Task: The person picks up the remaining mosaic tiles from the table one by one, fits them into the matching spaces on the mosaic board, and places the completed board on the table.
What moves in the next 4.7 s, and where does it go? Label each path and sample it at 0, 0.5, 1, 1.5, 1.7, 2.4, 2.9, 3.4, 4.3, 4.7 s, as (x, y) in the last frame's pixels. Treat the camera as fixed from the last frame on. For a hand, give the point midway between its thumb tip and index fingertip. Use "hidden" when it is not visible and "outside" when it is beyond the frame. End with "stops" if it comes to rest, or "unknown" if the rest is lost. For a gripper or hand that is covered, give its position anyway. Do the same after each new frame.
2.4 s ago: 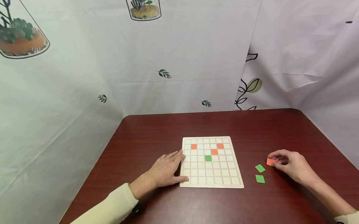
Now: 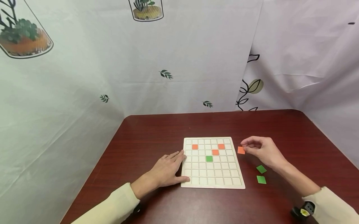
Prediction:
orange square mosaic tile: (241, 151) (229, 149) (218, 149) (210, 149) (208, 149) (203, 152) stops
right hand: (242, 149) (229, 147) (218, 147) (209, 147) (207, 147) (202, 149) (201, 149) (201, 149) (203, 141) (207, 138)

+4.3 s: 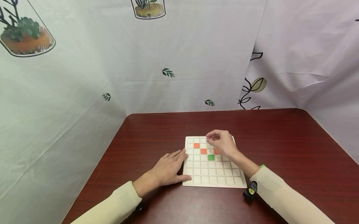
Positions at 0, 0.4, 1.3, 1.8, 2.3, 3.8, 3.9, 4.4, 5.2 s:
right hand: (205, 140) (209, 137) (225, 132) (237, 132) (247, 136) (262, 156) (263, 157) (264, 165) (266, 169)

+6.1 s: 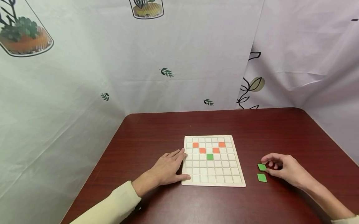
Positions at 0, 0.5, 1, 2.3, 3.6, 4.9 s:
green square mosaic tile: (262, 167) (262, 164) (262, 160) (235, 154) (211, 160) (211, 163)
right hand: (263, 169) (264, 166) (265, 162) (235, 155) (211, 162) (210, 165)

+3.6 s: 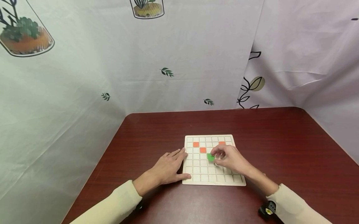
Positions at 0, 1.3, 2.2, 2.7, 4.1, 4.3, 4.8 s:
right hand: (211, 161) (211, 165) (211, 163) (215, 154) (254, 155) (257, 158) (262, 165)

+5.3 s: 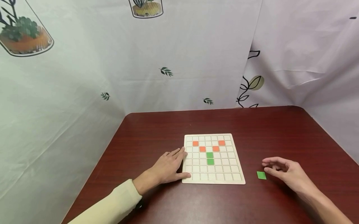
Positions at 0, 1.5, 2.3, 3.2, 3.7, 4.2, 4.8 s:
right hand: (264, 167) (263, 176) (263, 177) (263, 178) (264, 180) (265, 179) (265, 176)

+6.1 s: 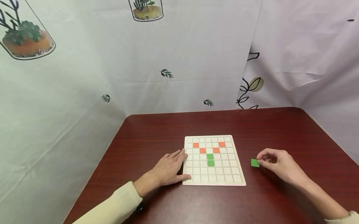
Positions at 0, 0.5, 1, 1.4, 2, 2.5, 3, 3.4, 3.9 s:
green square mosaic tile: (255, 163) (242, 159) (227, 163) (219, 164) (213, 168) (212, 170) stops
right hand: (258, 162) (244, 159) (228, 162) (220, 163) (214, 166) (213, 169) stops

